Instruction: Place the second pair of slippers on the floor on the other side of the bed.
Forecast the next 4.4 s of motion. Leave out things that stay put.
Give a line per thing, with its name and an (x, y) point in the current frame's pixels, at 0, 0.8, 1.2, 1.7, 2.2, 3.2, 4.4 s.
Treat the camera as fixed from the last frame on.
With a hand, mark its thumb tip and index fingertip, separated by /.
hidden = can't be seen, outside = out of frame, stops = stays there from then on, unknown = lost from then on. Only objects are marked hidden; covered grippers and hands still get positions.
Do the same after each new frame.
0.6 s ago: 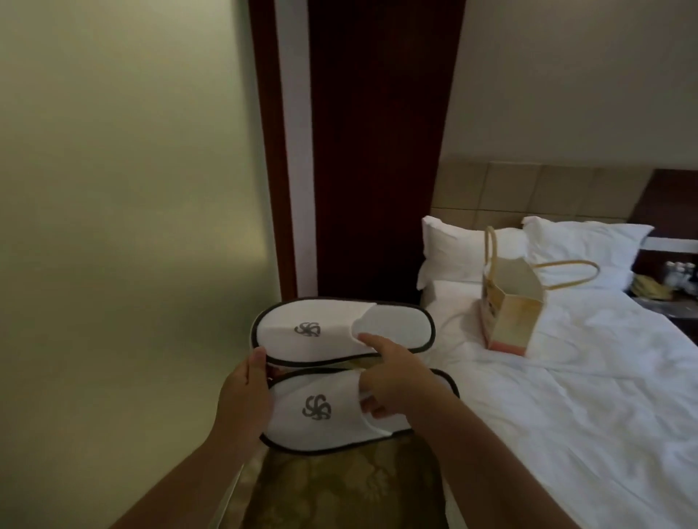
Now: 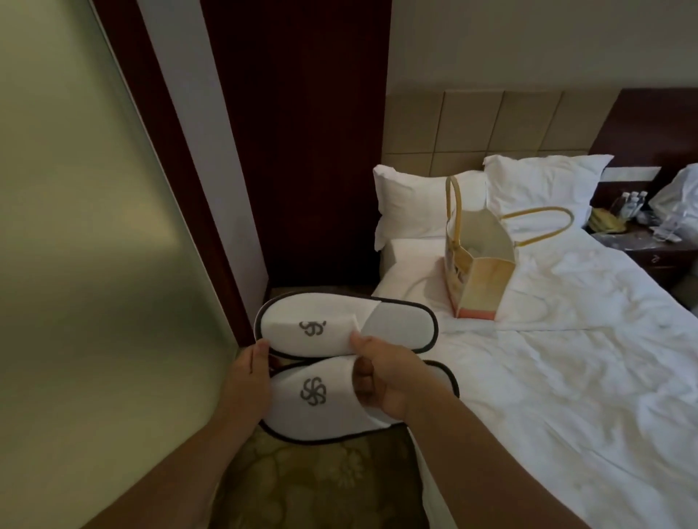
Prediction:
pair of white slippers with dark trim: (347, 365) (337, 368) (344, 415) (361, 442) (371, 451) stops
left hand: (260, 339)/(277, 353) (291, 344)/(293, 360) (311, 403)/(309, 402) (336, 434)/(335, 436) (347, 446)/(344, 452) (356, 450)/(352, 431) (354, 450)/(353, 432)
right hand: (348, 335)/(345, 353) (332, 347)/(332, 358) (343, 403)/(344, 412) (364, 429)/(367, 437) (372, 440)/(376, 448) (368, 453)/(371, 463) (401, 421)/(406, 441)

